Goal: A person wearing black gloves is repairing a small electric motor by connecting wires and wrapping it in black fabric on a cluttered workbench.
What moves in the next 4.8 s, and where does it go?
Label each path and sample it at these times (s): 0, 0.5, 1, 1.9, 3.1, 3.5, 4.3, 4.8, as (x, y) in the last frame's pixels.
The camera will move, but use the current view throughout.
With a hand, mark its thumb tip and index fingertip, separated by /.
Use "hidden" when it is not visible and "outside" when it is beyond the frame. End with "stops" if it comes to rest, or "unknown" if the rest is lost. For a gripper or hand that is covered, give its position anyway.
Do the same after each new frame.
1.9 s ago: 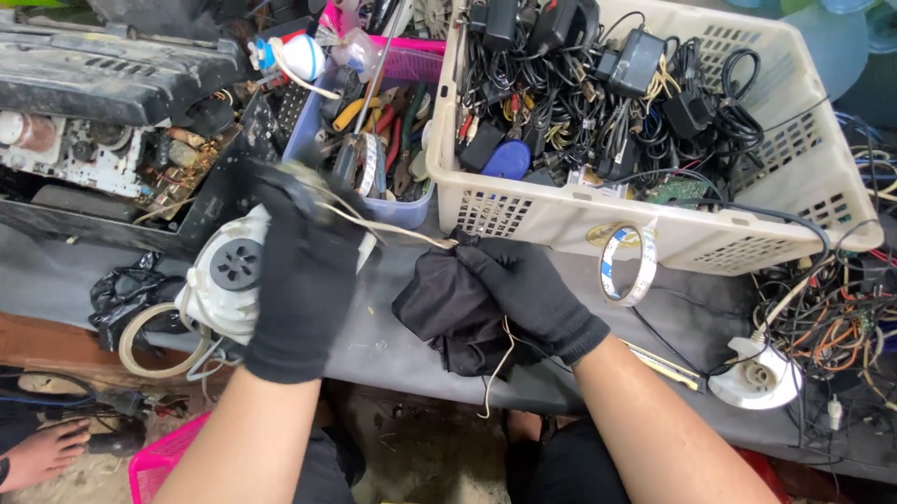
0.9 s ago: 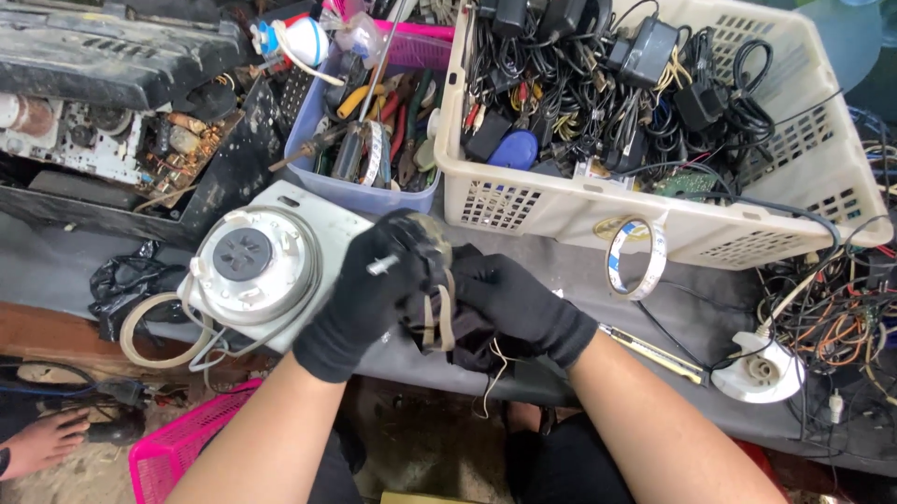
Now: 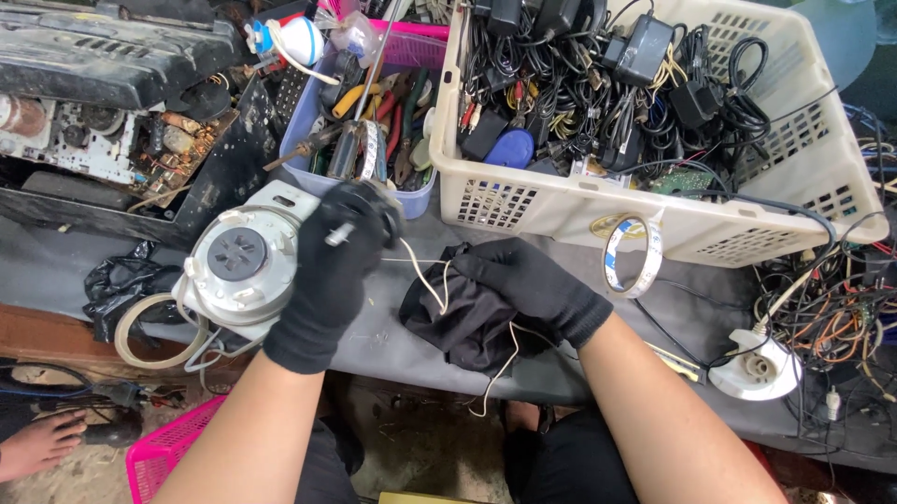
small round motor with white wires: (367, 213) (231, 192) (213, 195) (437, 237) (474, 252) (474, 251) (475, 280) (475, 277)
black cloth: (460, 314) (460, 318) (458, 306) (476, 318) stops
left hand: (408, 221)/(398, 215) (234, 179)/(231, 180) (209, 187)/(194, 179) (439, 244)/(449, 203) (495, 284)/(479, 198) (499, 279)/(485, 205) (481, 313)/(495, 242) (481, 314)/(491, 238)
right hand: (453, 268)/(448, 287) (454, 272)/(453, 287) (472, 230)/(452, 230) (486, 241)/(496, 226) (472, 254)/(485, 241) (477, 244)/(481, 241) (484, 275)/(485, 272) (481, 273)/(484, 265)

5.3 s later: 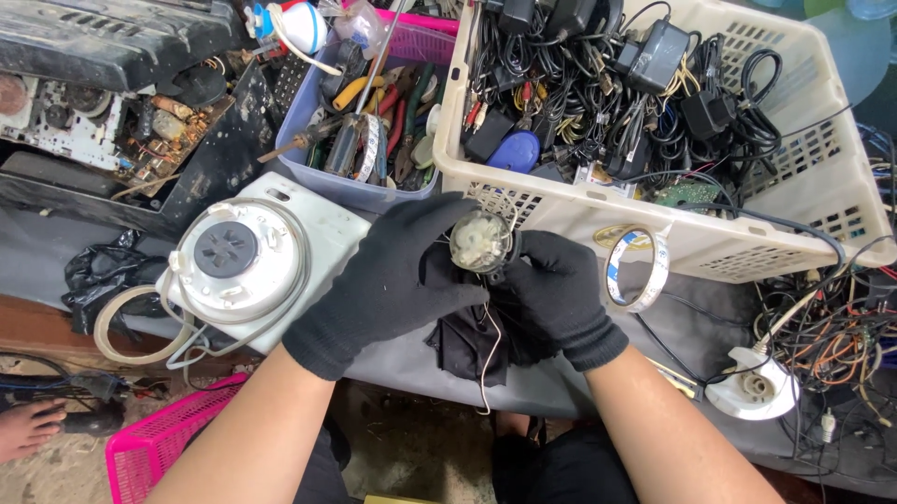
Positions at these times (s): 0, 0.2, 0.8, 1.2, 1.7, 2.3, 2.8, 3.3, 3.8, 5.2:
small round motor with white wires: (481, 242) (465, 248) (457, 276) (456, 280) (458, 277) (460, 285) (459, 282) (468, 276) (477, 274) (467, 262)
left hand: (490, 300)/(478, 199) (492, 292)/(476, 204) (474, 318)/(485, 230) (475, 323)/(489, 234) (474, 318)/(486, 234) (475, 327)/(488, 249) (474, 320)/(489, 244) (486, 325)/(495, 224) (487, 323)/(493, 227) (470, 304)/(477, 224)
right hand: (498, 243)/(501, 249) (484, 248)/(487, 252) (477, 280)/(474, 276) (474, 282)/(470, 274) (473, 271)/(470, 268) (474, 275)/(468, 277) (473, 261)/(468, 284) (476, 253)/(470, 269) (478, 251)/(471, 259) (488, 254)/(483, 276)

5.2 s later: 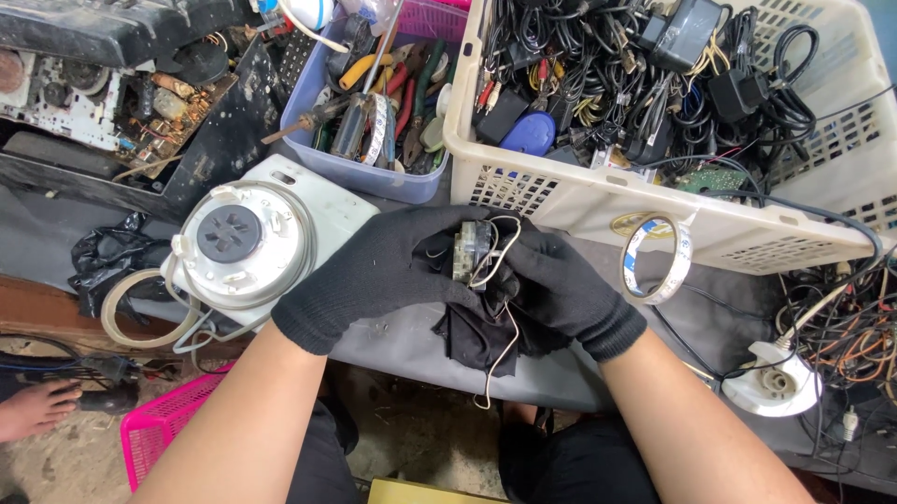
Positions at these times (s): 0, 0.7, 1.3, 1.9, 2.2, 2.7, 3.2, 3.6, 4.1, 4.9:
small round motor with white wires: (475, 253) (473, 249) (471, 240) (477, 249) (476, 250) (480, 260) (497, 255) (499, 259) (490, 256) (273, 155)
black cloth: (485, 319) (486, 318) (485, 317) (487, 317) (489, 317) (489, 319) (486, 320) (486, 320) (487, 319) (465, 298)
left hand: (478, 298)/(486, 214) (483, 290)/(490, 202) (484, 274)/(483, 196) (485, 280)/(485, 205) (485, 285)/(490, 206) (492, 296)/(497, 220) (491, 298)/(488, 211) (499, 301)/(501, 220) (510, 312)/(513, 208) (212, 147)/(302, 128)
right hand: (498, 245)/(492, 268) (485, 225)/(477, 245) (489, 221)/(480, 231) (496, 228)/(489, 245) (484, 240)/(476, 250) (485, 231)/(472, 249) (487, 232)/(473, 258) (487, 236)/(475, 266) (486, 238)/(475, 277) (444, 330)/(443, 233)

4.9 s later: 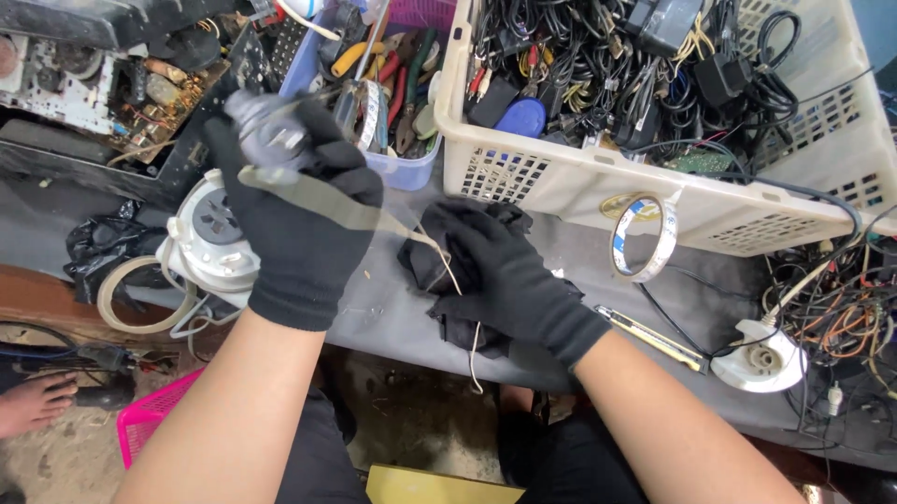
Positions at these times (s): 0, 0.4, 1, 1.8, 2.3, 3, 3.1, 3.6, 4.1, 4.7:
small round motor with white wires: (269, 133) (151, 133) (160, 129) (402, 179) (459, 187) (461, 257) (452, 262) (455, 273) (483, 286) (449, 253)
black cloth: (460, 277) (476, 262) (482, 269) stops
left hand: (208, 125)/(297, 106) (147, 164)/(176, 111) (154, 151)/(193, 119) (431, 189)/(431, 164) (492, 224)/(449, 131) (495, 259)/(498, 231) (476, 260)/(476, 249) (462, 246)/(461, 235) (488, 270)/(496, 266) (460, 208)/(465, 206)
right hand: (440, 311)/(437, 216) (498, 228)/(485, 205) (594, 199)/(540, 219) (515, 310)/(524, 254) (489, 235)/(473, 217) (496, 232)/(484, 247) (494, 241)/(488, 251) (496, 213)/(470, 220) (482, 210)/(467, 211) (507, 204)/(496, 184)

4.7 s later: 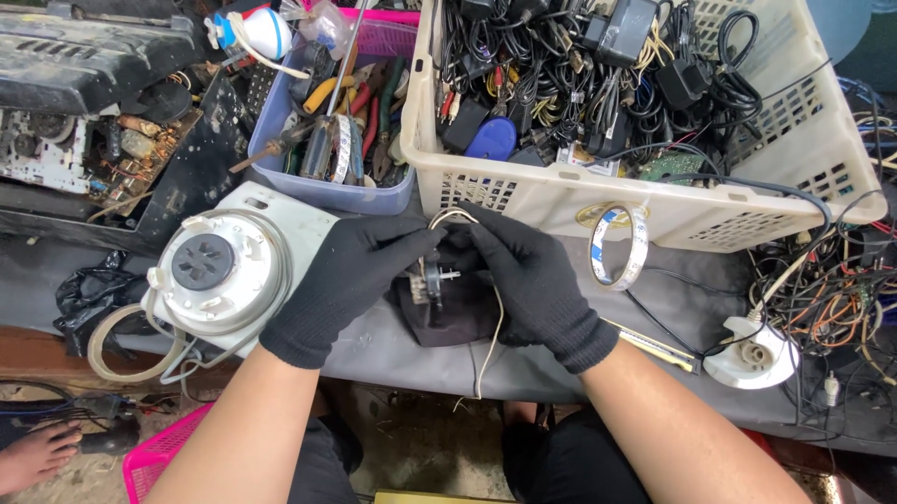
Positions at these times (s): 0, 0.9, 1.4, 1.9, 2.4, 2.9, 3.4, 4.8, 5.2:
small round motor with white wires: (426, 277) (409, 239) (381, 232) (349, 237) (324, 229) hidden hidden (443, 282) (444, 280)
left hand: (432, 233)/(438, 230) (364, 185)/(362, 208) (305, 186)/(301, 123) (249, 182)/(246, 137) (232, 172)/(240, 127) (419, 225)/(455, 197) (445, 241)/(470, 207) (447, 243)/(443, 232) (454, 250)/(460, 237)
right hand: (479, 225)/(468, 205) (538, 190)/(516, 234) (464, 278)/(458, 286) (470, 267)/(453, 246) (463, 257)/(467, 223) (410, 296)/(404, 274) (401, 281)/(412, 273) (455, 231)/(447, 235) (464, 225)/(455, 233)

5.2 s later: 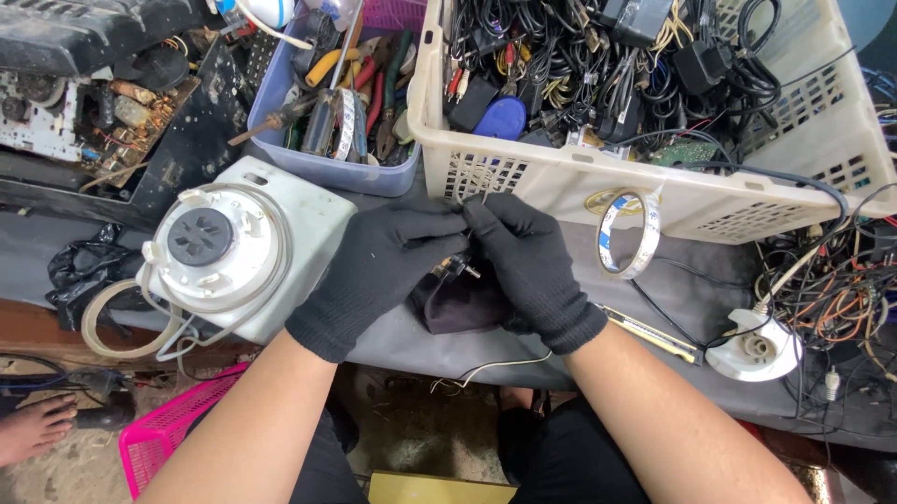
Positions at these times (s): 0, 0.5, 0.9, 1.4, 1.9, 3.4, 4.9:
small round motor with white wires: (448, 263) (469, 276) (460, 299) (467, 289) (462, 290) (466, 276) (454, 284)
left hand: (460, 232)/(467, 218) (450, 210)/(449, 173) (441, 203)/(453, 196) (448, 250)/(465, 211) (430, 237)/(440, 224) (450, 221)/(446, 220) (475, 210)/(487, 195)
right hand: (471, 207)/(460, 215) (463, 206)/(457, 227) (428, 235)/(438, 277) (435, 218)/(432, 242) (434, 237)/(421, 234) (455, 222)/(447, 222) (452, 231)/(446, 239)

